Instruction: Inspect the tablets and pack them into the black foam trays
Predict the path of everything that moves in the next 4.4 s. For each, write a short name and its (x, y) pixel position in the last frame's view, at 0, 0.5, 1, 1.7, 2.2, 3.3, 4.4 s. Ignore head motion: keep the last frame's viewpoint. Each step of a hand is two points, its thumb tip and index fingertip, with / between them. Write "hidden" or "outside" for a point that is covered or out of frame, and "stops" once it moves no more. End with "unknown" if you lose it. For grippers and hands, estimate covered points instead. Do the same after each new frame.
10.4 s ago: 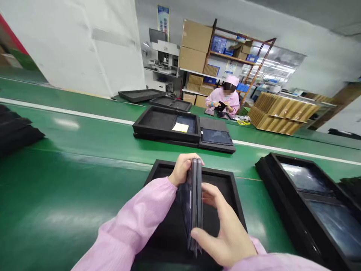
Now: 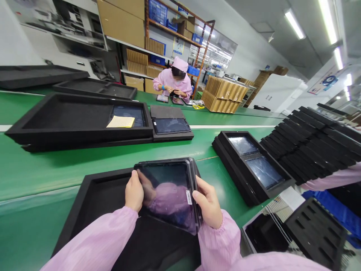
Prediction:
gray tablet in plastic film: (166, 194) (164, 200) (146, 195) (145, 194) (142, 211) (142, 215) (147, 244)
gray tablet in plastic film: (171, 191) (170, 196) (156, 189) (154, 187) (150, 204) (153, 207) (156, 240)
right hand: (190, 189)/(179, 174) (184, 201)/(176, 183) (148, 243)/(153, 202) (150, 238)/(153, 200) (150, 254)/(148, 206) (159, 224)/(145, 200) (159, 199)/(154, 164)

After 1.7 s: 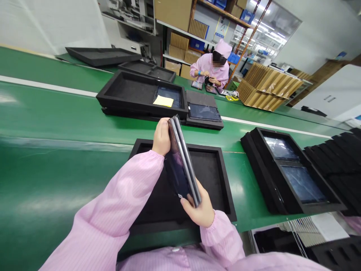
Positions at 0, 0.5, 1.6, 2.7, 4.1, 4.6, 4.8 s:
gray tablet in plastic film: (180, 163) (179, 175) (181, 178) (188, 198) (186, 182) (190, 192) (191, 194)
gray tablet in plastic film: (188, 160) (186, 172) (189, 175) (195, 198) (196, 182) (200, 192) (202, 194)
left hand: (163, 121)/(172, 123) (168, 123)/(179, 128) (172, 125)/(183, 129) (194, 178)/(198, 140) (182, 133)/(184, 147) (183, 145)/(185, 154) (182, 156)/(184, 158)
right hand: (179, 199)/(184, 171) (183, 208)/(182, 174) (192, 190)/(182, 168) (200, 167)/(199, 138) unknown

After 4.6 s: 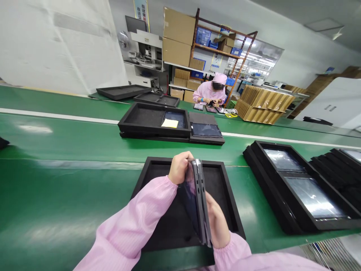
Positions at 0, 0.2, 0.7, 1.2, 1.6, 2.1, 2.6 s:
gray tablet in plastic film: (194, 202) (195, 203) (177, 205) (187, 195) (196, 192) (198, 192) (175, 213)
gray tablet in plastic film: (204, 202) (206, 203) (179, 200) (207, 194) (215, 191) (217, 191) (180, 210)
left hand: (186, 159)/(189, 167) (186, 167)/(188, 171) (153, 195)/(167, 190) (197, 153)/(200, 163) (206, 152)/(211, 159) (208, 153)/(213, 160) (161, 176)/(171, 179)
right hand: (207, 206)/(197, 192) (197, 203)/(183, 215) (197, 206)/(195, 190) (192, 211)/(177, 208) (194, 206)/(182, 206) (195, 208)/(184, 207) (200, 209)/(193, 194)

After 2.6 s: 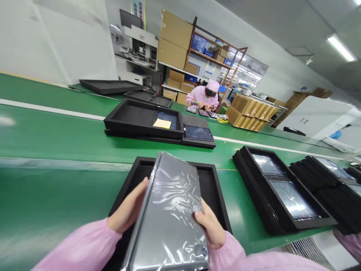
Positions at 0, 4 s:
gray tablet in plastic film: (166, 218) (196, 185)
gray tablet in plastic film: (171, 215) (151, 205)

